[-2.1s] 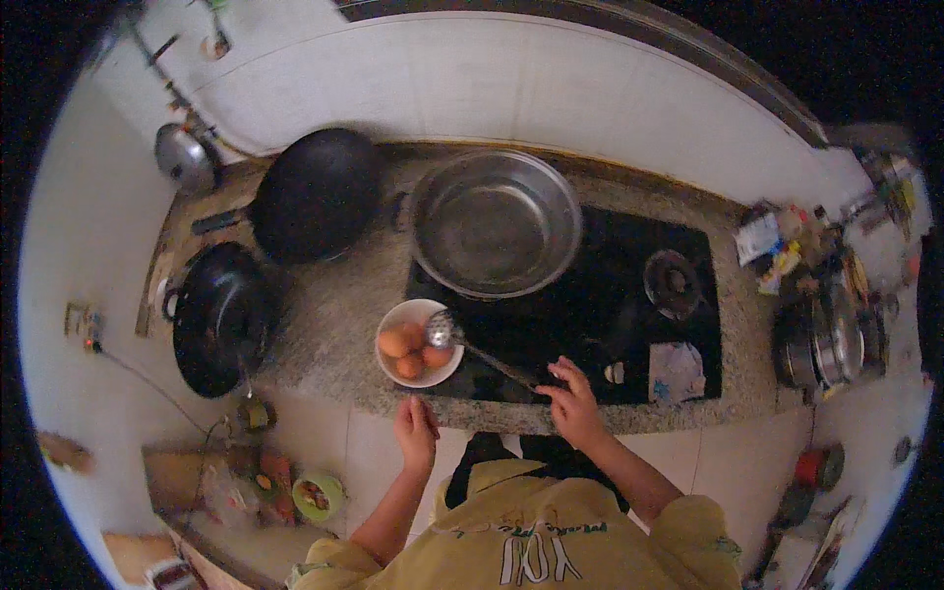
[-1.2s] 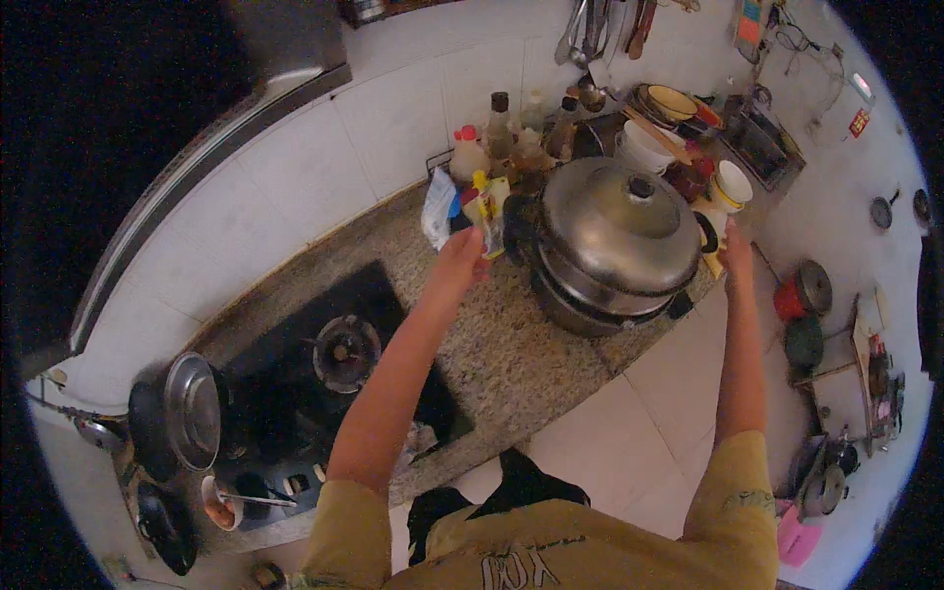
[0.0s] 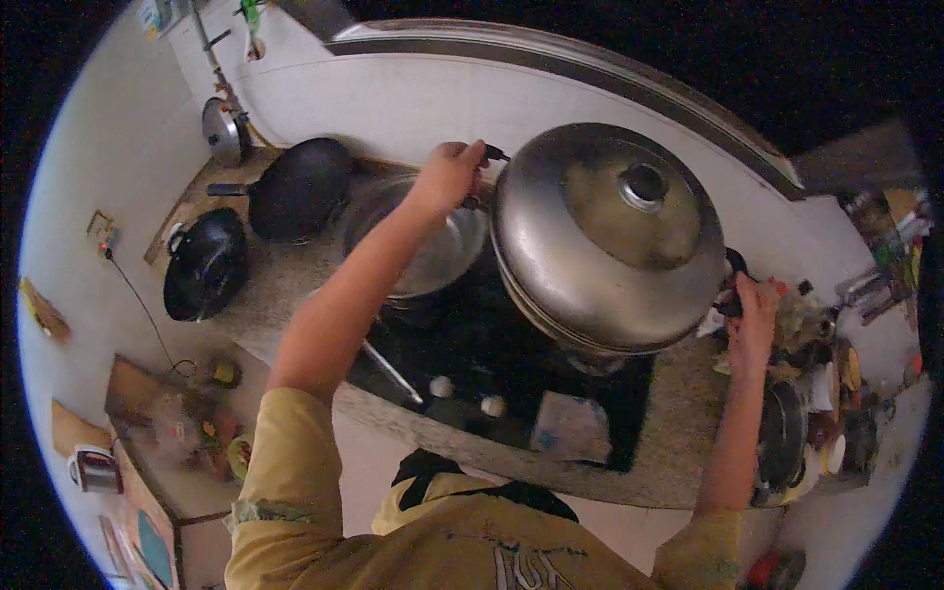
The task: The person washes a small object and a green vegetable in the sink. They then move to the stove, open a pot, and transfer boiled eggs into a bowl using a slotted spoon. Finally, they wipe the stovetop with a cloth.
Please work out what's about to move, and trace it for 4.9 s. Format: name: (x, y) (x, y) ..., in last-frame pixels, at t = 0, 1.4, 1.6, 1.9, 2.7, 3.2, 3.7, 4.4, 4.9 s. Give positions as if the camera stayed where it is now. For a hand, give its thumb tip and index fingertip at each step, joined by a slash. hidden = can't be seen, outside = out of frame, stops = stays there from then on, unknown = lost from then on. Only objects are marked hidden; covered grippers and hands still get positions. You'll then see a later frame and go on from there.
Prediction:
steel steamer with domed lid: (608, 239) (406, 215) stops
white bowl of eggs: (328, 320) (328, 320) (328, 320) (328, 320) (328, 320) (328, 320) (326, 321) (305, 314) (292, 296)
metal slotted spoon: (389, 372) (389, 372) (389, 372) (389, 372) (389, 372) (389, 372) (377, 341) (353, 318) (334, 320)
left hand: (482, 141)/(487, 164) (315, 173)/(315, 174) (265, 240)/(277, 244) (324, 360)/(335, 366) (370, 382)/(379, 391) (368, 390)/(376, 396) (331, 356)/(336, 349) (310, 348)/(314, 335) (289, 328)/(298, 320)
right hand: (747, 276)/(742, 278) (536, 230)/(544, 235) (488, 355)/(491, 341) (448, 402)/(452, 377) (443, 387)/(453, 375) (451, 376)/(464, 373) (407, 392)/(403, 357) (400, 378)/(383, 337) (388, 368)/(367, 332)

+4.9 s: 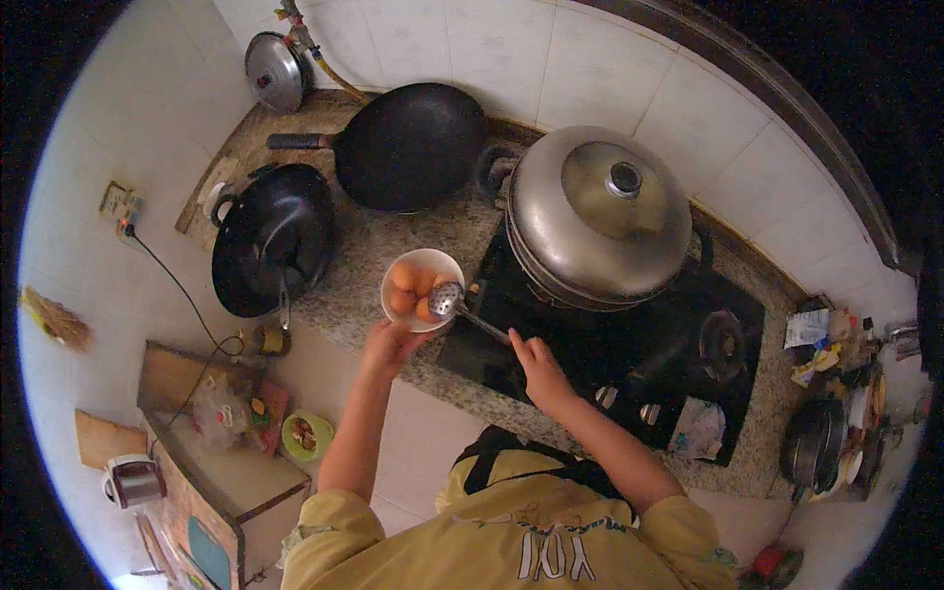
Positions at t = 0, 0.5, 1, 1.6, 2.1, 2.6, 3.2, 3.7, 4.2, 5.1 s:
metal slotted spoon: (476, 319) (494, 304) (481, 325) (490, 343) stops
gray wiping cloth: (698, 429) (698, 429) (698, 429) (698, 429) (677, 402) (706, 422) (703, 277) (706, 278) (726, 290) (644, 306)
left hand: (407, 324)/(413, 311) (416, 321)/(422, 310) (432, 340)/(449, 343) (475, 353)/(478, 352) (470, 357)/(475, 358) (477, 377)/(479, 376) (434, 427)/(435, 421) (450, 415)/(449, 404) (408, 444)/(403, 433) (436, 461)/(434, 447)
right hand: (535, 372)/(515, 332) (547, 362)/(531, 320) (518, 378)/(506, 341) (577, 398)/(577, 375) (647, 413)/(656, 390) (681, 431)/(686, 410) (675, 260)/(696, 247) (670, 275)/(678, 259) (696, 278)/(701, 277) (600, 318)/(622, 290)

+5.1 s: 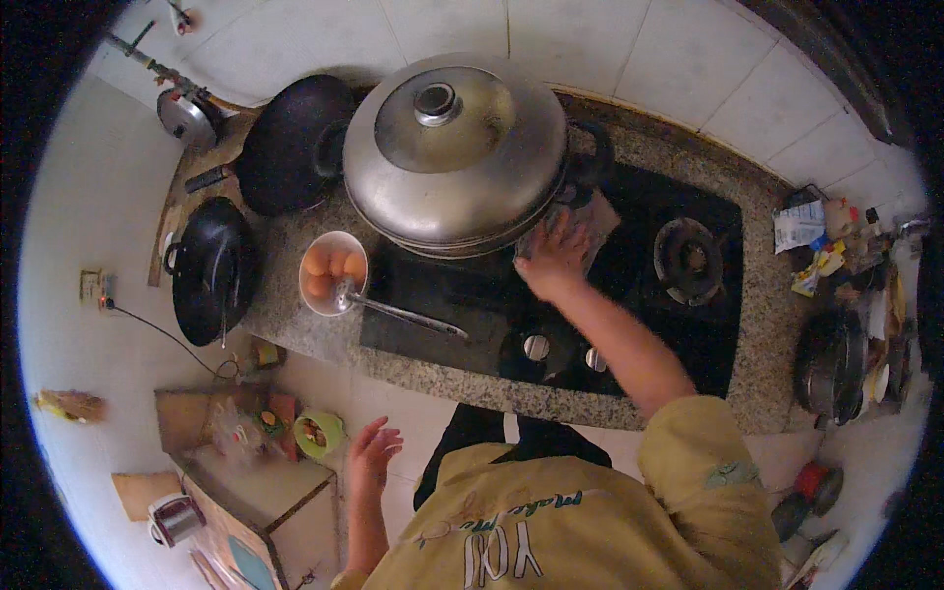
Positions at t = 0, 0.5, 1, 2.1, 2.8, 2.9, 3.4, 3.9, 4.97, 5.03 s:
metal slotted spoon: (395, 313) (395, 313) (395, 313) (395, 313) (395, 313) (395, 313) (395, 313) (395, 313) (375, 334) (372, 334)
gray wiping cloth: (572, 232) (512, 298) (734, 378) (738, 207) (628, 319) (601, 271) (547, 256) (492, 299) (466, 294) (436, 288)
left hand: (381, 435)/(383, 420) (401, 418)/(405, 403) (421, 399)/(428, 386) (441, 468)/(443, 459) (478, 426)/(483, 419) (465, 435)/(469, 427) (436, 478)/(441, 471) (441, 446)/(445, 435) (404, 371)/(409, 353) (401, 372)/(406, 354)
right hand: (528, 255)/(550, 219) (490, 307)/(494, 286) (710, 371)/(724, 356) (726, 211)/(726, 191) (627, 353)/(602, 335) (599, 296)/(580, 273) (536, 282)/(526, 246) (500, 303)/(483, 288) (467, 294)/(452, 266) (442, 286)/(428, 262)

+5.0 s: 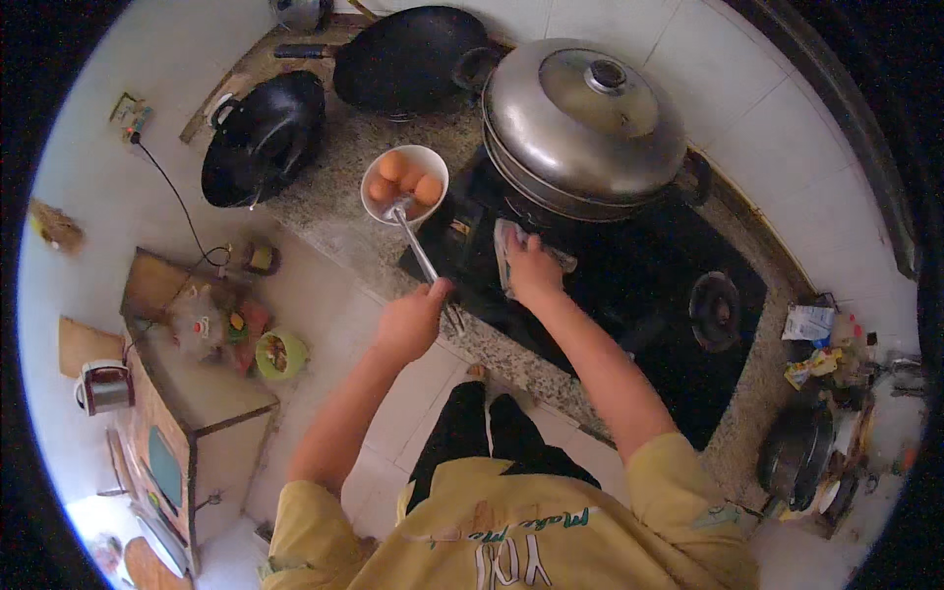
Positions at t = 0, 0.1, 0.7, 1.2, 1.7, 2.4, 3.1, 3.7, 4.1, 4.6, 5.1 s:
metal slotted spoon: (422, 258) (419, 256) (442, 248) (449, 246) (468, 255) stops
gray wiping cloth: (525, 255) (498, 239) (599, 393) (622, 313) (505, 368) (682, 444) (732, 479) (732, 479) (732, 479) (732, 479) hidden
dark metal pot with porridge and ladle: (797, 457) (797, 457) (797, 457) (797, 457) (797, 457) (797, 457) (797, 457) (807, 445) (824, 375) (794, 316) (785, 306)
left hand: (430, 309)/(443, 293) (428, 309)/(441, 292) (461, 284)/(463, 271) (469, 287)/(473, 254) (391, 349)/(397, 334) (487, 359)/(495, 357) (749, 470)/(755, 451) (792, 439)/(797, 421) (798, 366)/(802, 342) (750, 306)/(753, 280) (747, 308)/(730, 273)
right hand: (514, 261)/(511, 229) (493, 244)/(488, 216) (590, 405)/(594, 388) (622, 324)/(621, 306) (509, 384)/(515, 355) (668, 447)/(677, 432) (741, 497)/(743, 489) (810, 497)/(808, 491) (836, 421)/(834, 413) (825, 352)/(818, 347) (819, 357)/(809, 338)

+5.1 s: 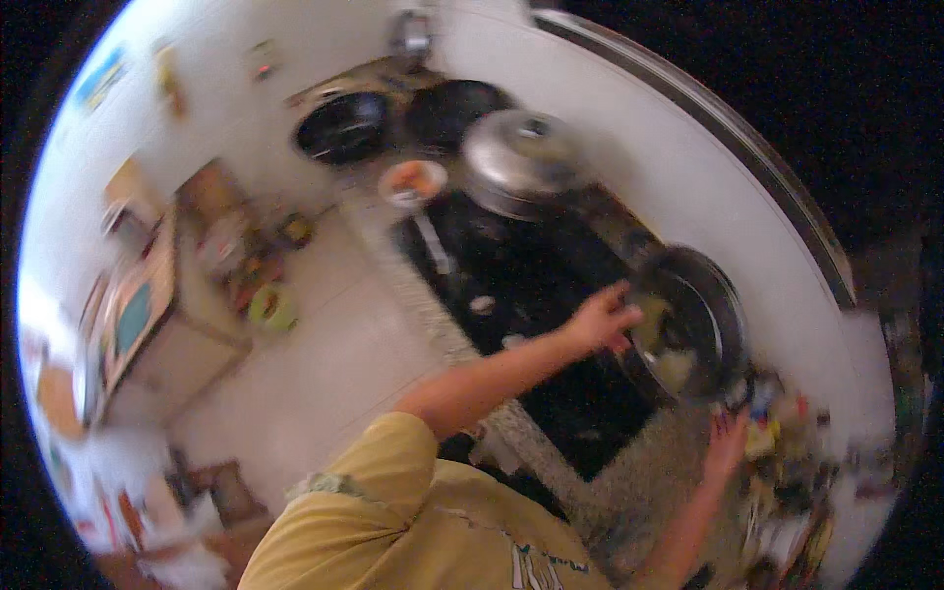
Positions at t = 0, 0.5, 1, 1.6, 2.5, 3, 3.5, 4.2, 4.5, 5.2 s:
left hand: (636, 316)/(630, 292) (344, 452)/(345, 454) (290, 504)/(277, 497) (270, 531)/(260, 530) outside outside unknown
right hand: (745, 418)/(739, 406) (637, 396)/(616, 406) (340, 454)/(340, 440) (264, 411)/(264, 403) outside outside unknown

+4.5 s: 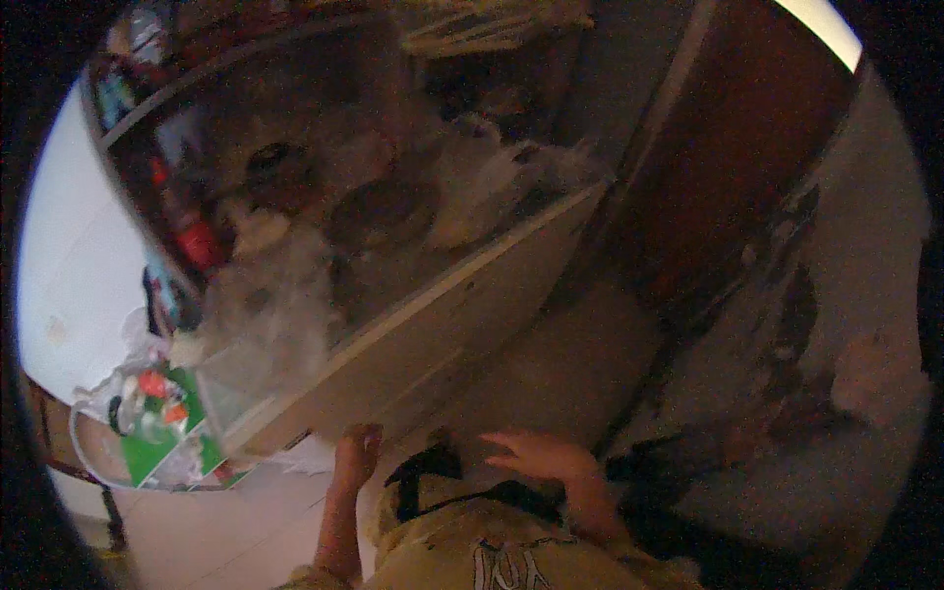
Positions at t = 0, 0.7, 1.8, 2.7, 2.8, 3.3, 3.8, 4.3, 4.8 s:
clear plastic bag: (558, 167) (640, 129) (701, 130) (692, 109) (687, 118) (701, 120) (726, 148) (750, 170) hidden
cut green cucumber: hidden hidden hidden (671, 110) (662, 120) (669, 153) (696, 196) (740, 287) outside
left hand: (379, 446)/(379, 433) (650, 146)/(640, 134) (698, 143)/(700, 130) (669, 122)/(665, 119) (665, 131)/(660, 128) (665, 153)/(655, 148) (722, 166)/(706, 157) (755, 285)/(722, 278) outside
right hand: (491, 463)/(486, 439) (666, 157)/(661, 151) (695, 145)/(683, 139) (723, 115)/(713, 110) (718, 115)/(704, 111) (738, 138)/(725, 128) (732, 160)/(720, 151) (758, 169)/(752, 161) (746, 419)/(744, 426)

